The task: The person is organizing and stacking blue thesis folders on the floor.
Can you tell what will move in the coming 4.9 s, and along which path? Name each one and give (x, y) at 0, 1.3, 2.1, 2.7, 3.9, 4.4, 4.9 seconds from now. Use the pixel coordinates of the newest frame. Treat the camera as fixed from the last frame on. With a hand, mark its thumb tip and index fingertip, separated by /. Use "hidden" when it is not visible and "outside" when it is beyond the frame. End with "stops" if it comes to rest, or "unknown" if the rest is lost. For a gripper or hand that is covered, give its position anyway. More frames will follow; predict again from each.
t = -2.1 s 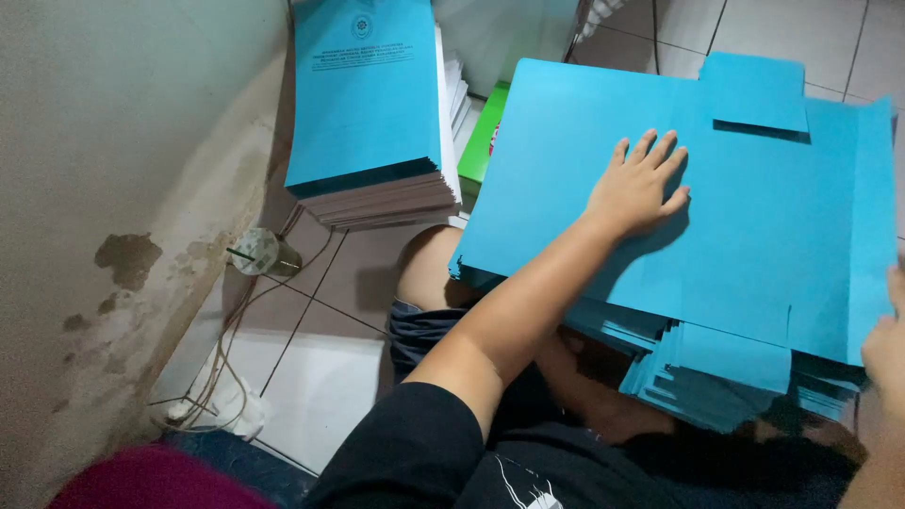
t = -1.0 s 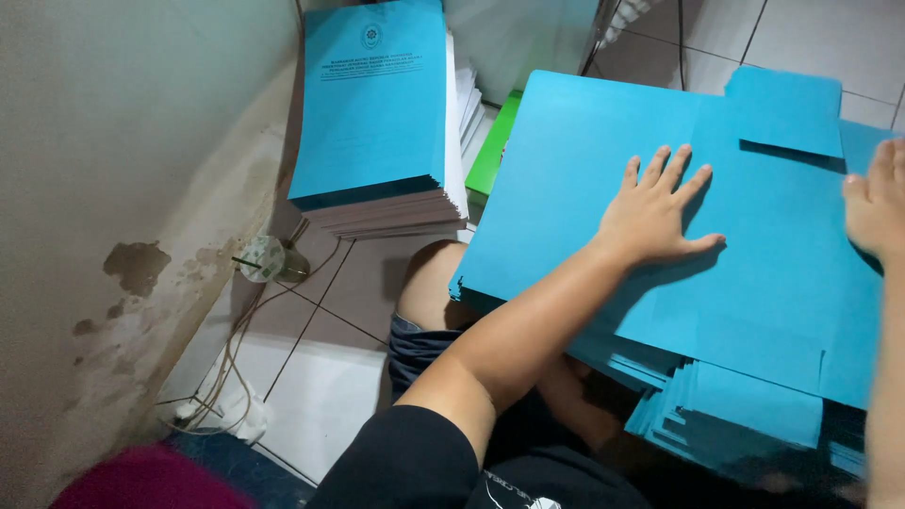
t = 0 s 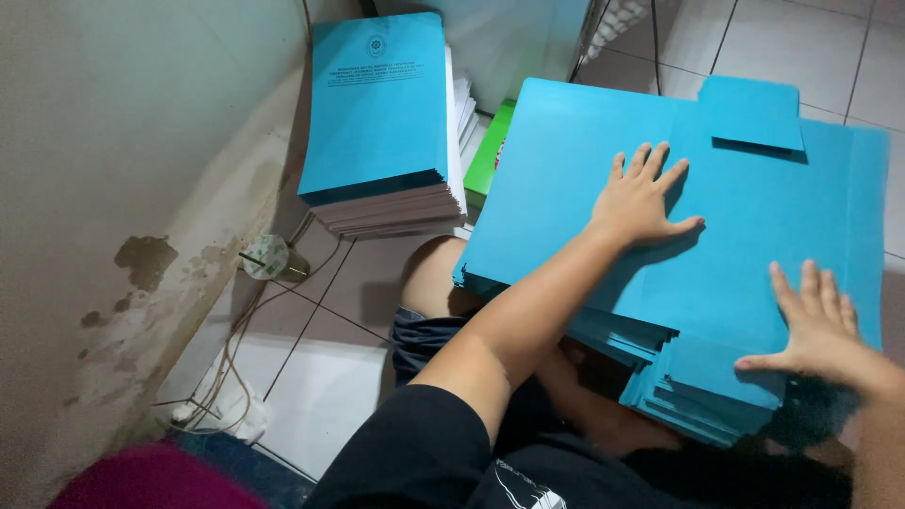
left hand: (702, 223)/(686, 160) (695, 213)/(685, 159) (674, 188)/(667, 148) (674, 186)/(667, 148) (682, 196)/(687, 162) (660, 188)/(656, 147) (665, 188)/(658, 147)
right hand: (730, 368)/(777, 266) (714, 201)/(742, 164) (736, 116)/(762, 93) (772, 304)/(849, 285) (766, 314)/(845, 294) (692, 207)/(741, 178) (764, 137)/(816, 116)

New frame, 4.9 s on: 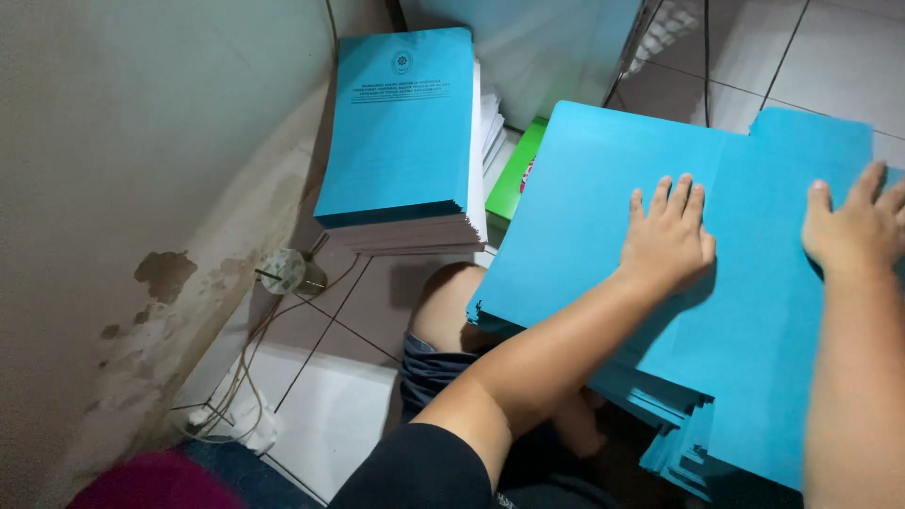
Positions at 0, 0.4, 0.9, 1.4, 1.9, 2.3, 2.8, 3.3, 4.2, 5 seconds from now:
left hand: (703, 233)/(698, 186) (707, 241)/(706, 194) (719, 253)/(704, 209) (807, 183)/(807, 139) (720, 269)/(717, 221) (668, 305)/(667, 257) (667, 298)/(667, 248) (687, 311)/(664, 246) (734, 221)/(728, 177) (401, 212)/(389, 186)
right hand: (823, 181)/(889, 160) (795, 355)/(887, 349) (793, 351)/(888, 344) (791, 348)/(889, 341) (787, 348)/(883, 345) (777, 330)/(867, 321) (743, 169)/(791, 138) (838, 320)/outside (805, 353)/(897, 341) (508, 266)/(524, 233)

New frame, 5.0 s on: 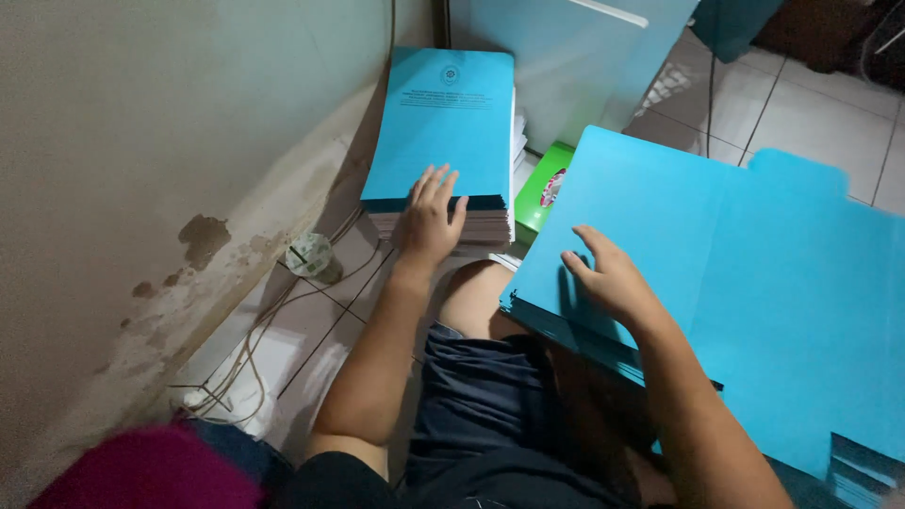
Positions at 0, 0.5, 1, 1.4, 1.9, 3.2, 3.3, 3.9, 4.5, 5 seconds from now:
blue thesis folder with flaps: (444, 123) (445, 125) (446, 123) (445, 124) (508, 181) (789, 296) (790, 299) (794, 286) (744, 265) (720, 289)
left hand: (466, 198)/(457, 174) (450, 200)/(447, 185) (444, 192)/(442, 191) (444, 191)/(445, 185) (514, 247)/(520, 235) (711, 319)/(724, 258) (711, 321)/(723, 259) (719, 318)/(720, 256) (696, 286)/(717, 254) (736, 243)/(738, 191)
right hand: (566, 253)/(575, 228) (496, 204)/(497, 185) (524, 172)/(501, 157) (541, 162)/(513, 158) (566, 206)/(563, 204) (887, 377)/(899, 377) (878, 377)/(891, 377) unknown

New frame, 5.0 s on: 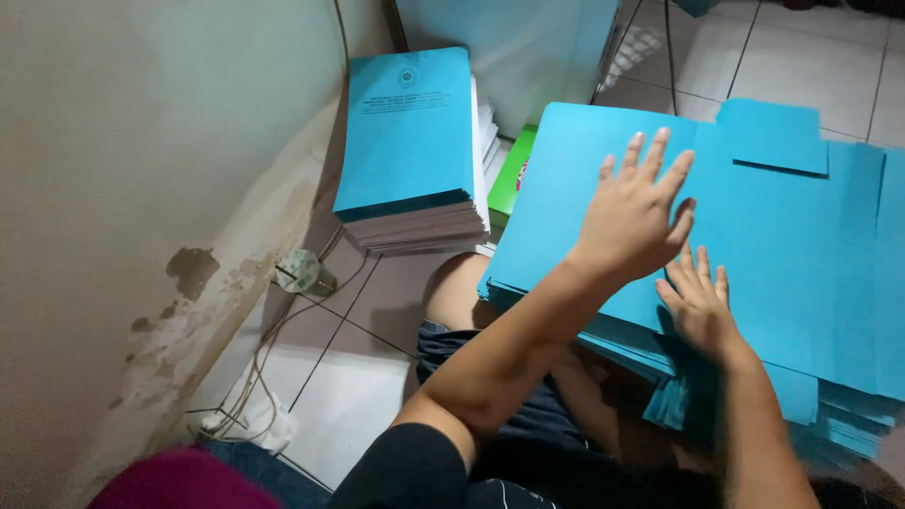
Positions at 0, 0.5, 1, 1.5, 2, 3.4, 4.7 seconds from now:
blue thesis folder with flaps: (693, 247) (696, 240) (703, 242) (693, 235) (698, 234) stops
left hand: (682, 199)/(677, 147) (704, 206)/(705, 177) (711, 211)/(710, 179) (716, 215)/(713, 179) (720, 216)/(713, 175) (725, 218)/(716, 176) (714, 211)/(702, 170)
right hand: (659, 283)/(661, 246) (685, 271)/(712, 249) (794, 299)/(854, 280) (835, 288)/(900, 266) unknown

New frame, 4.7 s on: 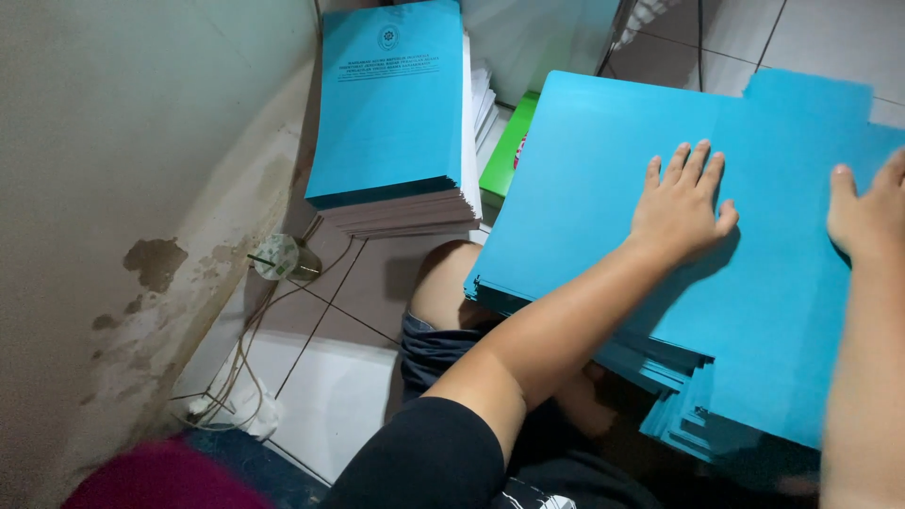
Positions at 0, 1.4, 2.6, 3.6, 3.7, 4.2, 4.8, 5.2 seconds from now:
left hand: (729, 204)/(718, 155) (725, 202)/(708, 150) (757, 175)/(731, 125) (673, 307)/(666, 248) (670, 308)/(664, 249) (668, 308)/(663, 249) (669, 309)/(664, 249) (703, 287)/(693, 232)

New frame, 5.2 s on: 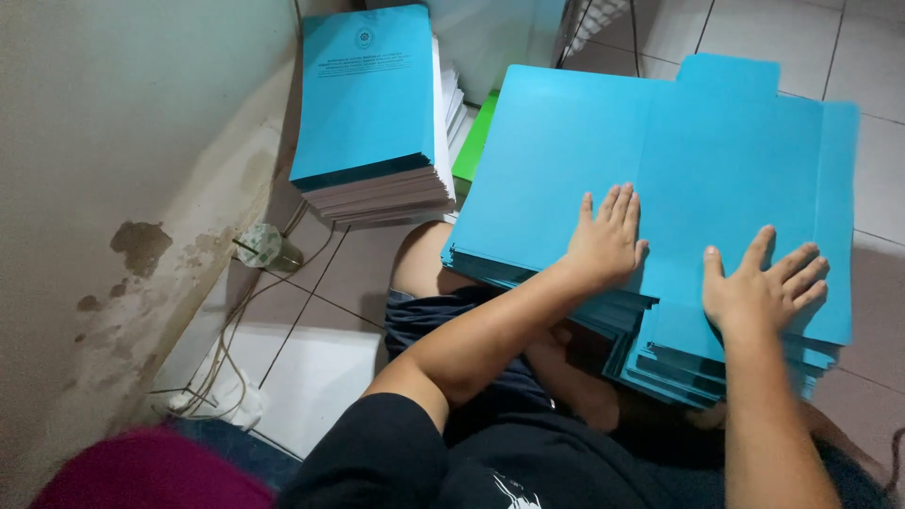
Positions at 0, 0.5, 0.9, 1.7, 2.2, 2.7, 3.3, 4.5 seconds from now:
blue thesis folder with flaps: (363, 91) (363, 91) (363, 91) (363, 91) (368, 109) (548, 118) (726, 190) (725, 186)
left hand: (648, 238)/(637, 193) (689, 116)/(666, 77) (650, 174)/(652, 137) (354, 163)/(338, 138) (351, 176)/(354, 162) (478, 251)/(489, 246) (626, 214)/(635, 172) (629, 236)/(641, 180)
right hand: (713, 247)/(778, 229) (714, 245)/(777, 225) (717, 250)/(782, 231) (406, 188)/(405, 149) (406, 152)/(400, 145) (614, 202)/(639, 166) (796, 265)/(829, 235) (819, 268)/(844, 247)

